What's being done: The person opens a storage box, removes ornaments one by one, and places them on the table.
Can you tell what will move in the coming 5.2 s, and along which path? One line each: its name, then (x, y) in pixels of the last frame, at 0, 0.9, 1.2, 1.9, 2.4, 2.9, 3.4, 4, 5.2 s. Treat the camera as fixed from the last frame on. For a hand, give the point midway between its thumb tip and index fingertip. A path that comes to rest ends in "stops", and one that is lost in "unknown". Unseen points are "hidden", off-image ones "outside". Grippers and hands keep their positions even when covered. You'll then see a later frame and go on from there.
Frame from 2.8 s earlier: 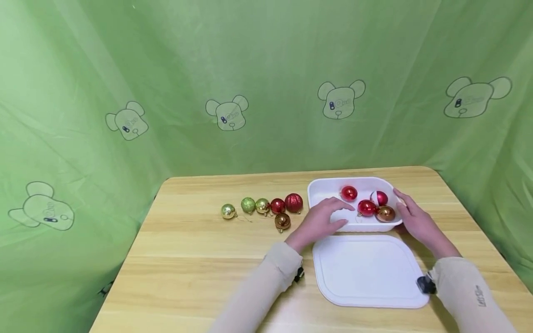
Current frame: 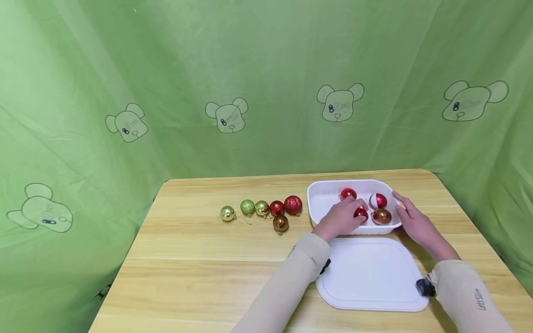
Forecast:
shiny red ball ornament: (361, 214) (359, 203) (350, 201) (326, 204) (293, 208) (270, 214) (259, 219) (260, 223) (264, 226)
left hand: (377, 213) (377, 201) (368, 200) (344, 204) (312, 207) (287, 213) (277, 217) (277, 222) (280, 224)

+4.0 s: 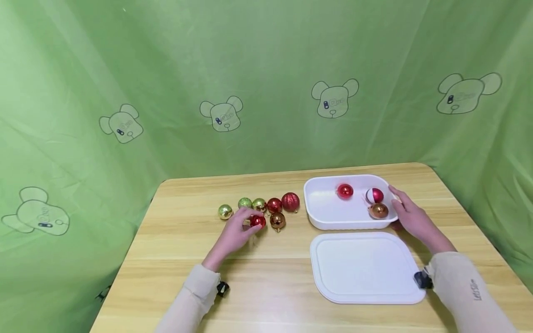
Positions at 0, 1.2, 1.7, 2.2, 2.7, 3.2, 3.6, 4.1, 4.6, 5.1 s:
left hand: (275, 220) (278, 221) (286, 216) (325, 207) (375, 208) (397, 208) (398, 210) (395, 212) (390, 210) (385, 210)

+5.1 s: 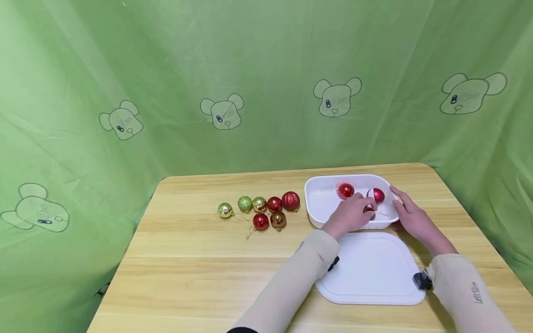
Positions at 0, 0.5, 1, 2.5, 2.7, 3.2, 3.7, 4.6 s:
bronze ball ornament: (369, 213) (368, 208) (368, 205) (309, 203) (296, 205) (265, 213) (246, 215) (244, 223)
left hand: (386, 210) (386, 206) (385, 201) (325, 201) (313, 203) (282, 207) (266, 211) (262, 216)

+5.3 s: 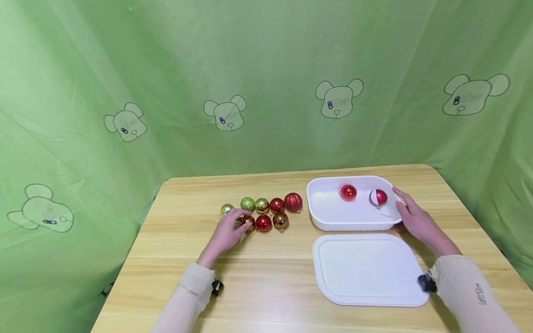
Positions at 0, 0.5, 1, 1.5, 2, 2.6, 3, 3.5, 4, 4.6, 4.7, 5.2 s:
shiny red ball ornament: (348, 192) (348, 192) (348, 192) (348, 192) (348, 192) (348, 192) (351, 195) (349, 201) (349, 201) (339, 203) (335, 203) (314, 204)
left hand: (264, 217) (263, 214) (288, 204) (337, 201) (373, 201) (373, 192) (370, 196) (365, 200) (366, 201) (357, 203) (353, 203) (332, 203)

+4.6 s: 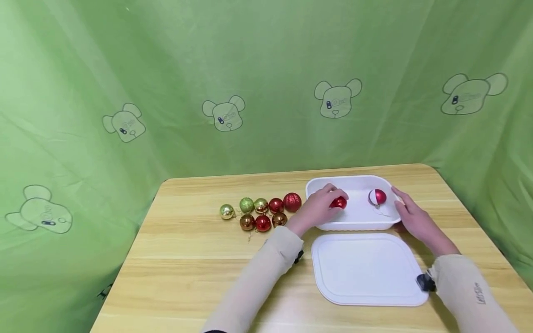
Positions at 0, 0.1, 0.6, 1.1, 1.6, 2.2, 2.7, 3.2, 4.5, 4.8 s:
shiny red ball ornament: (338, 203) (334, 203) (313, 204) (284, 206) (250, 212) (232, 216) (232, 219) stops
left hand: (356, 203) (352, 203) (331, 203) (302, 205) (268, 210) (251, 215) (249, 218) (248, 221) (248, 223) (253, 219)

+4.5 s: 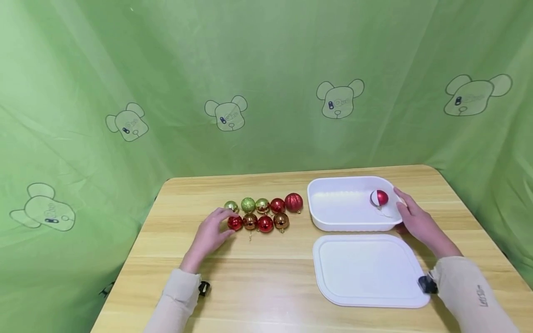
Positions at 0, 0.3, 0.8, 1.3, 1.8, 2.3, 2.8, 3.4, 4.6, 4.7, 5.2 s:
red and white ball ornament: (379, 198) (379, 198) (379, 198) (379, 198) (379, 198) (379, 198) (379, 198) (380, 210) (377, 207) (376, 207) (370, 206)
left hand: (249, 223) (254, 219) (282, 211) (321, 205) (371, 206) (390, 203) (391, 201) (396, 209) (392, 207) (393, 207) (385, 206)

